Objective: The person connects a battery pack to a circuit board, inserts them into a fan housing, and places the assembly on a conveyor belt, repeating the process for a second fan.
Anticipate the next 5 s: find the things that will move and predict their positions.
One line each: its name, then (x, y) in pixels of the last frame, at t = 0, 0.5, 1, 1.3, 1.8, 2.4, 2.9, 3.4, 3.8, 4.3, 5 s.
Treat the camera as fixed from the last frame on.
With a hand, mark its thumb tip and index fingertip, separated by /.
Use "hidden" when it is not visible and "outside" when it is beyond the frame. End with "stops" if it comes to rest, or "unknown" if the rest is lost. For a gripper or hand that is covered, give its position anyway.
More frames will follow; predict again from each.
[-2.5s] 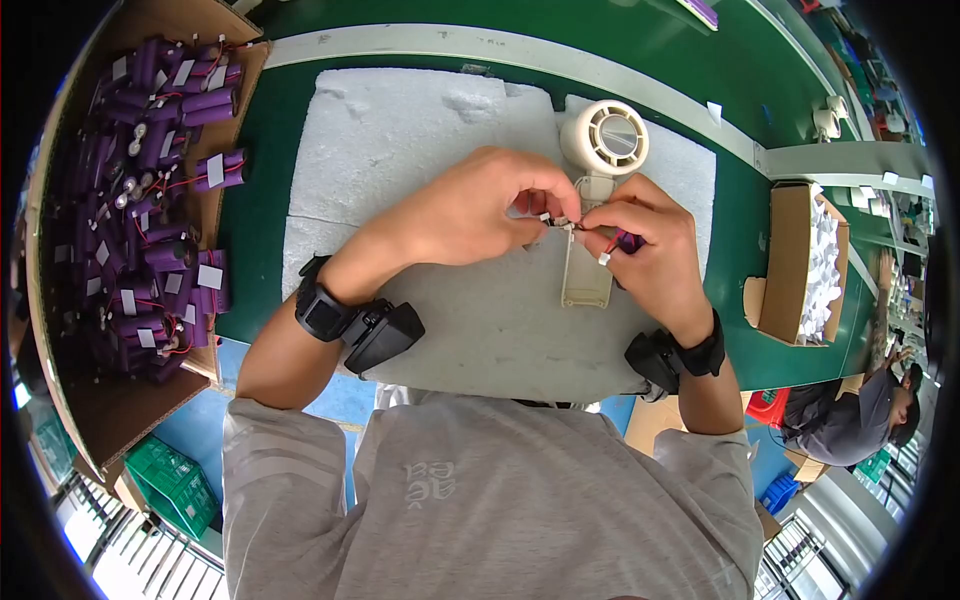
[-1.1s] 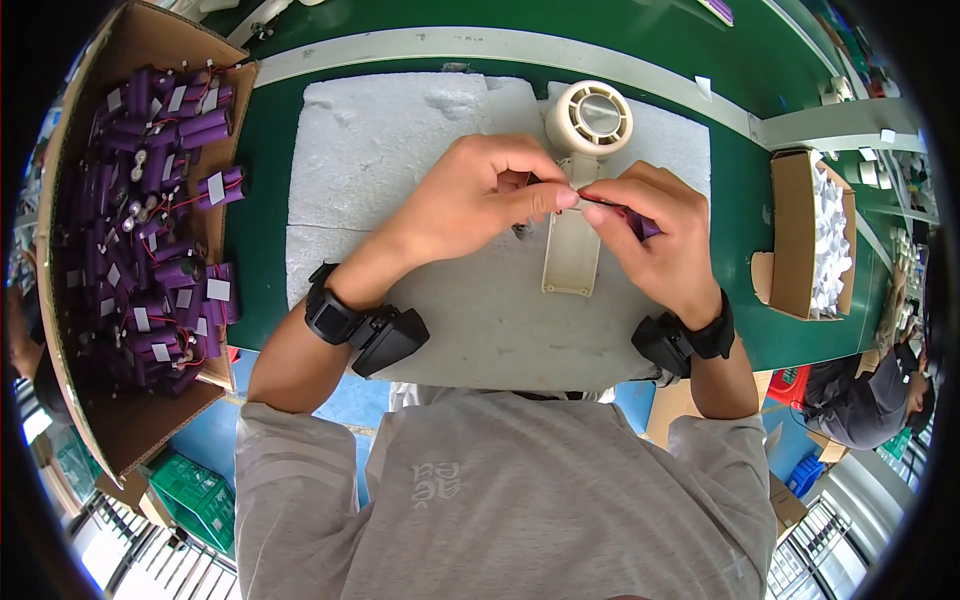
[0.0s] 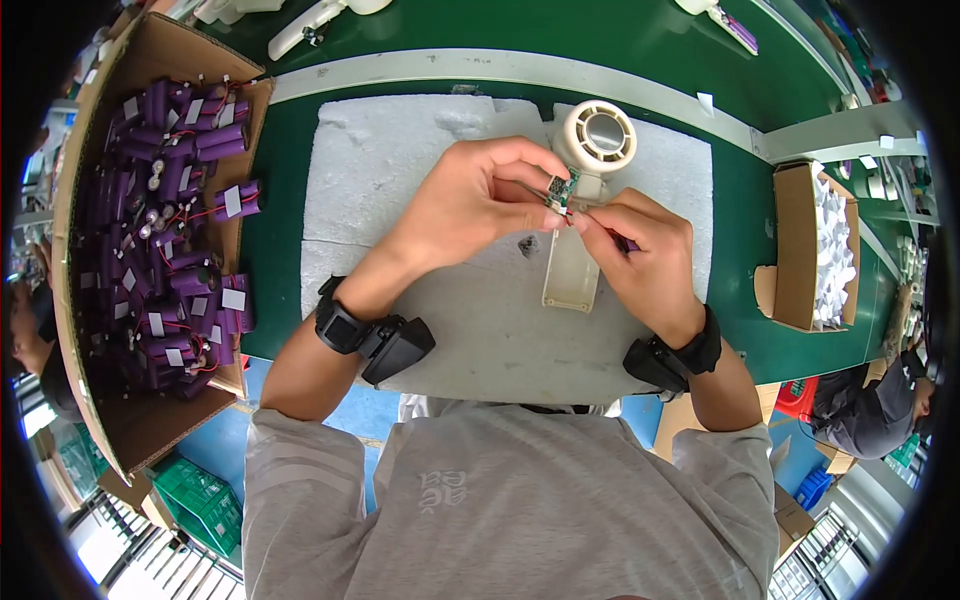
purple battery pack: (626, 243) (628, 243) (629, 244) (630, 244) (622, 252) (624, 240) (632, 239) (639, 235) (636, 240) (636, 235) (638, 223)
small green circuit board: (561, 192) (560, 194) (560, 192) (563, 189) (571, 195) (586, 205) (595, 207) (587, 209) (587, 215) stops
left hand: (554, 220)/(567, 179) (554, 221)/(562, 181) (554, 219)/(558, 182) (555, 217)/(561, 179) (560, 222)/(575, 180) (560, 221)/(583, 181) (560, 220)/(582, 196) (566, 224)/(585, 195) (571, 235)/(590, 203) (567, 231)/(584, 200) (562, 213)/(595, 200)
right hand: (580, 221)/(584, 218) (582, 225)/(586, 219) (582, 227)/(582, 220) (583, 225)/(586, 219) (577, 226)/(581, 220) (590, 221)/(596, 185) (590, 224)/(596, 186) (593, 218)/(606, 196) (596, 225)/(602, 205) (594, 219)/(603, 201) (597, 211)/(613, 197)

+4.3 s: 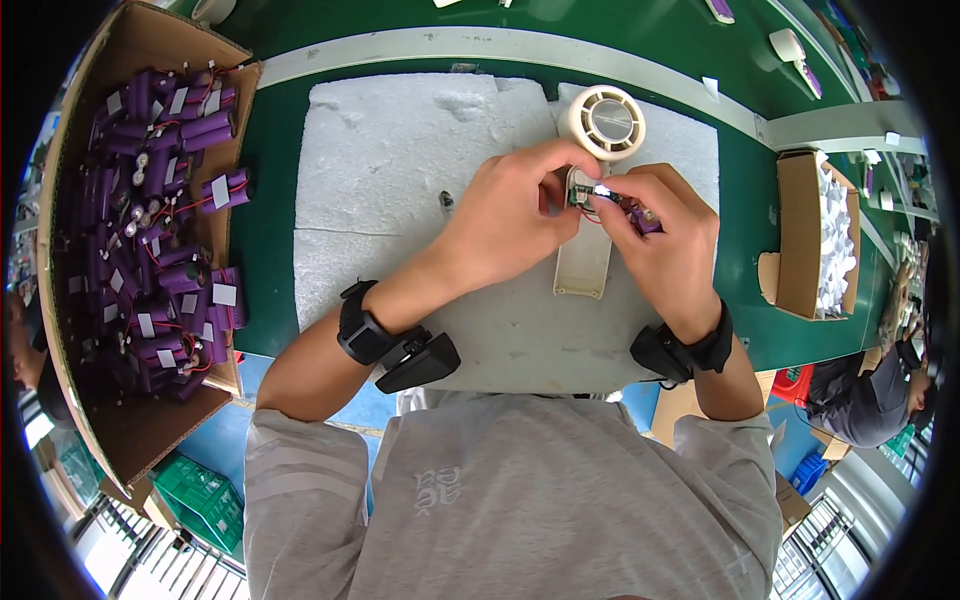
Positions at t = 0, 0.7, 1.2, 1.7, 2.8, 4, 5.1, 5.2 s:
cream handheld fan housing: (591, 183) (593, 186) (580, 172) (576, 168) (588, 165) (581, 155) outside outside
purple battery pack: (643, 219) (647, 210) (648, 268) (620, 265) (630, 256) (578, 225) outside outside
small green circuit board: (591, 196) (589, 202) (582, 179) (571, 178) (578, 183) (577, 183) hidden hidden
left hand: (571, 214)/(589, 182) (566, 195)/(600, 182) (557, 189)/(594, 174) (545, 196)/(583, 169) (560, 197)/(581, 169) (569, 230)/(590, 173) (527, 120)/(518, 59) (528, 121)/(520, 62)
right hand: (599, 201)/(609, 183) (602, 193)/(619, 179) (653, 258)/(622, 209) (624, 303)/(587, 234) (601, 313)/(585, 201) (579, 278)/(591, 213) (715, 57)/(694, 20) (719, 61)/(700, 25)

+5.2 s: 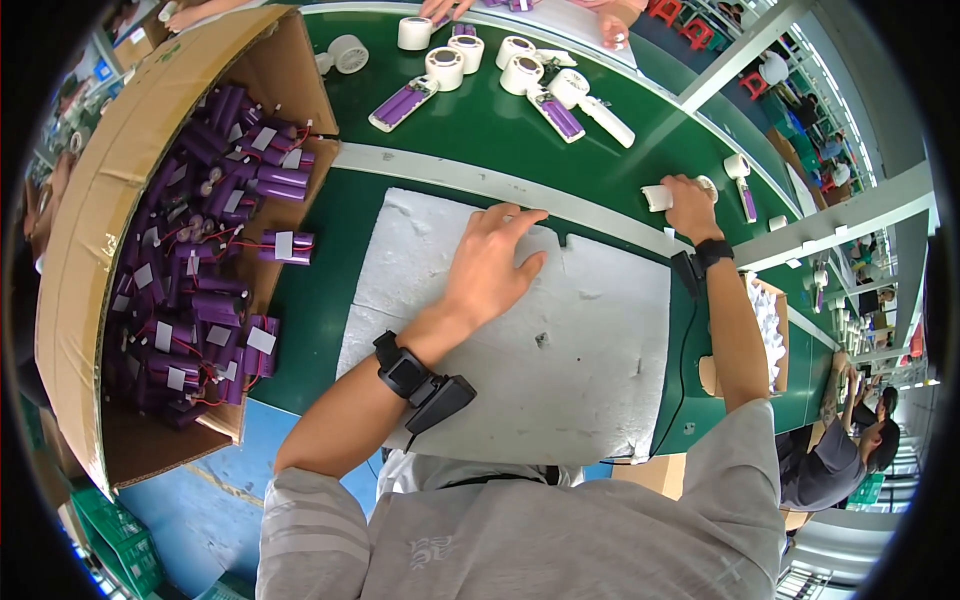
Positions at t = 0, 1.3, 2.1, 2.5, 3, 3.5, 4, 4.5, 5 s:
cream handheld fan housing: (591, 105) (639, 191) (589, 299) (584, 304) stops
cream handheld fan housing: (677, 193) hidden (705, 300) stops
purple battery pack: hidden hidden (438, 247) (638, 304) (600, 330) (599, 333) (598, 336) (616, 329) (613, 336)
small green circuit board: hidden hidden (563, 298) (561, 298) (560, 306) (556, 312) (560, 309) (557, 314) (553, 320)
left hand: (535, 257)/(538, 212) (520, 238)/(522, 214) (412, 270)/(458, 217) (553, 323)/(575, 294) (566, 324)/(569, 309) (553, 315)/(571, 306) (566, 330)/(569, 319) (578, 322)/(565, 319) (576, 305)/(563, 313)
right hand: (674, 206)/(662, 176) (662, 208)/(648, 190) (605, 303)/(583, 290) (611, 307)/(613, 283) (578, 326)/(585, 309) (576, 330)/(582, 314) (575, 328)/(582, 315) (585, 320)/(592, 305) (580, 321)/(581, 311)

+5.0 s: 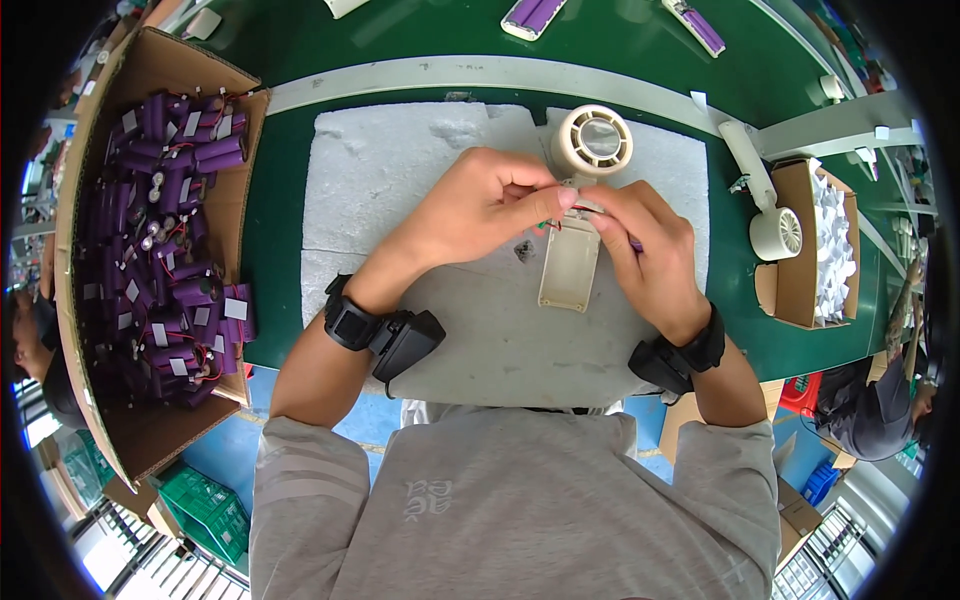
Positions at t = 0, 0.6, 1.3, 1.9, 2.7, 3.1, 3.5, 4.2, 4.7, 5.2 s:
cream handheld fan housing: (579, 201) (579, 201) (579, 201) (579, 201) (579, 201) (586, 206) (586, 207) (586, 207) (586, 208) (558, 172)
purple battery pack: (634, 240) (626, 248) (619, 247) (623, 234) (628, 223) (634, 220) (636, 225) (632, 232) (632, 230) (615, 216)
small green circuit board: (546, 223) (545, 207) (554, 205) (584, 202) (595, 199) (586, 198) (588, 208) (584, 211) (583, 228) (556, 180)
left hand: (573, 202)/(561, 212) (557, 228)/(559, 215) (546, 230)/(563, 195) (551, 215)/(589, 181) (551, 213)/(578, 192) (571, 226)/(579, 186) (569, 236)/(581, 196) (565, 230)/(576, 199) (566, 223)/(597, 211) (536, 191)/(571, 167)
right hand: (588, 222)/(587, 208) (581, 228)/(583, 217) (577, 232)/(581, 226) (578, 216)/(597, 179) (586, 213)/(602, 178) (596, 205)/(607, 183) (601, 215)/(610, 200) (601, 215)/(606, 196) (601, 229)/(613, 215) (631, 235)/(622, 207)

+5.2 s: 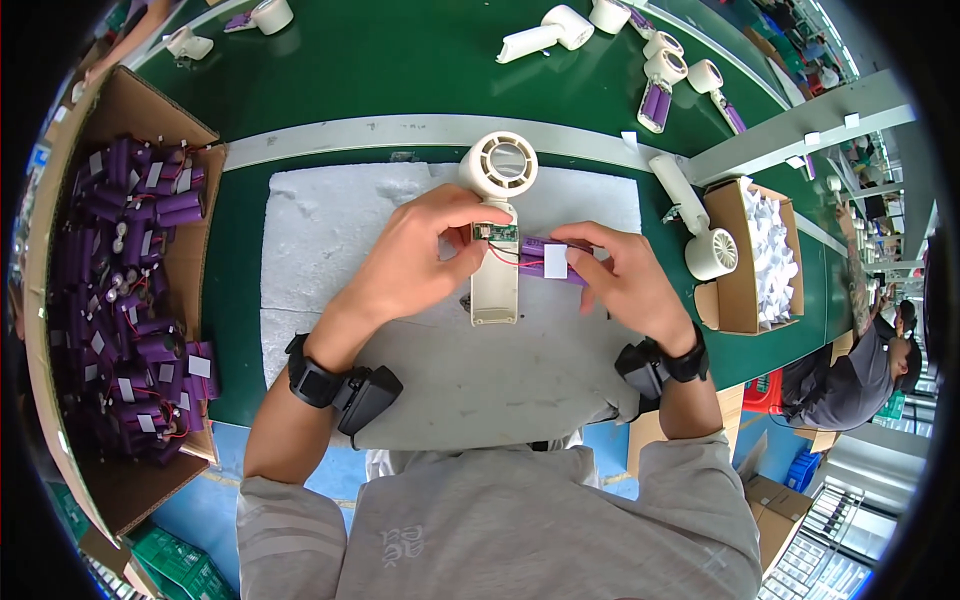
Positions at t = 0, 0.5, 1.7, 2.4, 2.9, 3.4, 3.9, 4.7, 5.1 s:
cream handheld fan housing: (497, 225) (498, 227) (498, 221) (519, 221) (505, 217) (501, 224) stops
purple battery pack: (552, 261) (544, 258) (550, 257) (550, 257) (550, 257) (555, 293) (558, 298) (504, 295) (507, 289)
cream handheld fan housing: (545, 34) (545, 34) (545, 34) (603, 73) (654, 206) (650, 199) stops
left hand: (476, 244)/(508, 218) (478, 247)/(507, 221) (481, 245)/(506, 217) (494, 243)/(518, 215) (488, 242)/(511, 215) (483, 244)/(507, 217) (493, 258)/(506, 226) (481, 249)/(506, 222) (488, 248)/(512, 223)
right hand: (569, 276)/(559, 250) (562, 274)/(565, 260) (709, 203)/(711, 195) (606, 102)/(603, 95) (667, 274)/(665, 258) (546, 296)/(529, 232) (579, 363)/(525, 248) (514, 333)/(501, 266) (511, 333)/(499, 282)

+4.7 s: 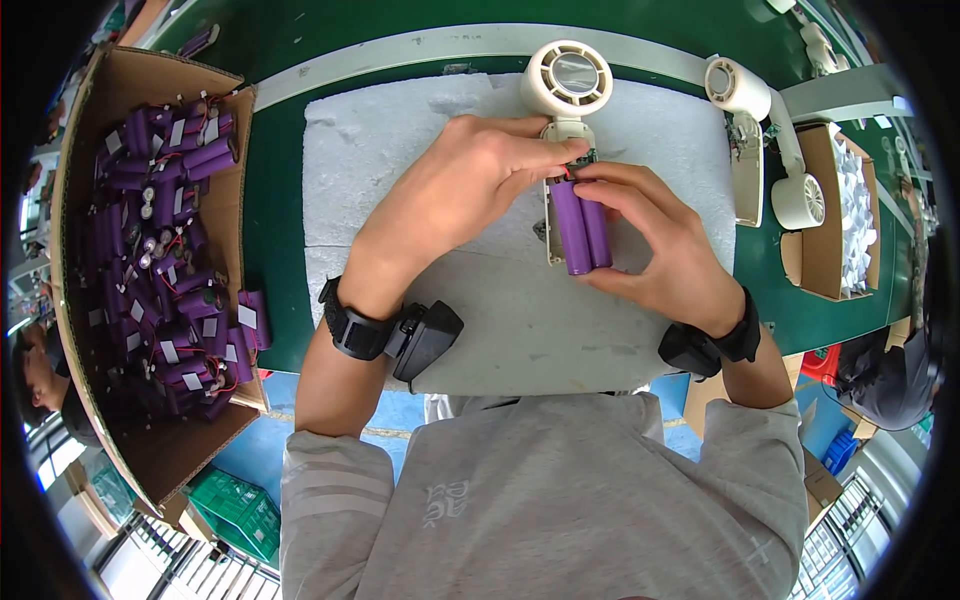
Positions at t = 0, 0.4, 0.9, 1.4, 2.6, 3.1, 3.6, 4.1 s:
cream handheld fan housing: (569, 150) (578, 148) (581, 149) (584, 154) outside outside stops
purple battery pack: (581, 225) (581, 217) (576, 214) (574, 216) outside outside (673, 5) (673, 5)
cream handheld fan housing: hidden hidden hidden hidden outside outside (479, 156) (562, 165)
left hand: (555, 172)/(584, 141) (563, 170)/(590, 143) (558, 173)/(589, 146) (557, 188)/(588, 148) (552, 108)/(539, 105) (526, 61)/(509, 100) (416, 69)/(408, 61) (286, 308)/(271, 258)
right hand: (591, 268)/(579, 191) (587, 268)/(577, 210) (584, 263)/(587, 209) (583, 264)/(589, 214) (590, 26)/outside outside (592, 207)/(609, 193) (588, 184)/(594, 190)

